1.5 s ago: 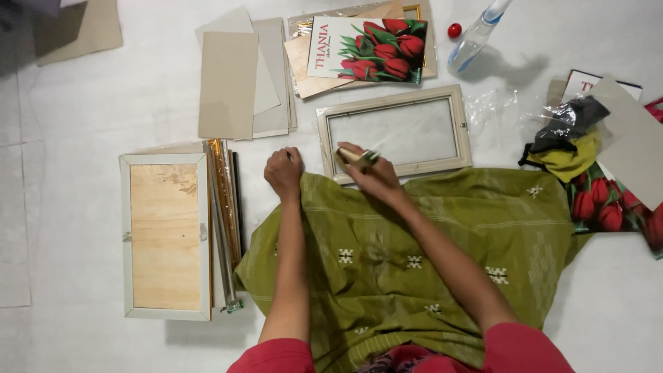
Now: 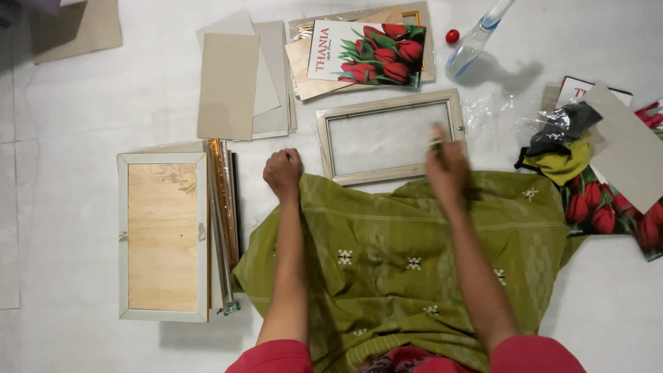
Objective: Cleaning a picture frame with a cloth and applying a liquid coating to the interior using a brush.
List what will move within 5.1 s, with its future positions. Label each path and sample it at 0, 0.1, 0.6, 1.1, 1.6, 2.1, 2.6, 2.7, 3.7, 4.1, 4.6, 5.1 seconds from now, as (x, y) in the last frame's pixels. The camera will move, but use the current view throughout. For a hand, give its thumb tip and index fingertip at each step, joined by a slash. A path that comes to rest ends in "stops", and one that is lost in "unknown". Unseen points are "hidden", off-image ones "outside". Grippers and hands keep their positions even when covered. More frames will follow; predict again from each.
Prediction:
wide wooden-handled paintbrush: (437, 144) (399, 151) (393, 146) (417, 152) (417, 143) (369, 126) (433, 115) (451, 107) (421, 150) (345, 169) (408, 133) (332, 130)
right hand: (431, 149)/(434, 131) (399, 163)/(393, 137) (378, 151)/(385, 134) (406, 143)/(416, 145) (403, 146)/(410, 127) (366, 136)/(363, 110) (416, 121)/(421, 120) (440, 110)/(449, 115) (412, 150)/(414, 133) (339, 179)/(335, 166) (411, 143)/(404, 121) (331, 138)/(316, 123)

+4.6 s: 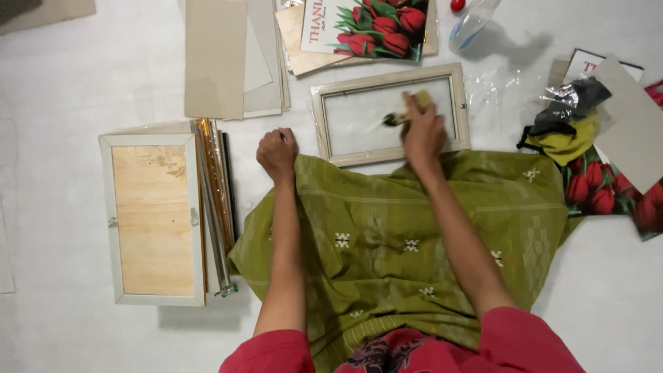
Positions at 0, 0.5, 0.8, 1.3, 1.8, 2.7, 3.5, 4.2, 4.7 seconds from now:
wide wooden-handled paintbrush: (409, 110) (328, 106) (314, 155) (274, 82) (274, 75) stops
clear spray bottle with blue nozzle: (473, 21) (473, 21) (473, 21) (473, 21) (473, 21) (444, 123) (461, 147) (419, 199) (503, 125)
right hand: (411, 120)/(405, 97) (327, 115)/(311, 98) (326, 158)/(307, 148) (273, 95)/(278, 79) (438, 39)/(452, 39) (425, 127)/(422, 101) (416, 147)/(410, 119) (394, 174)/(404, 169) (494, 96)/(525, 86)

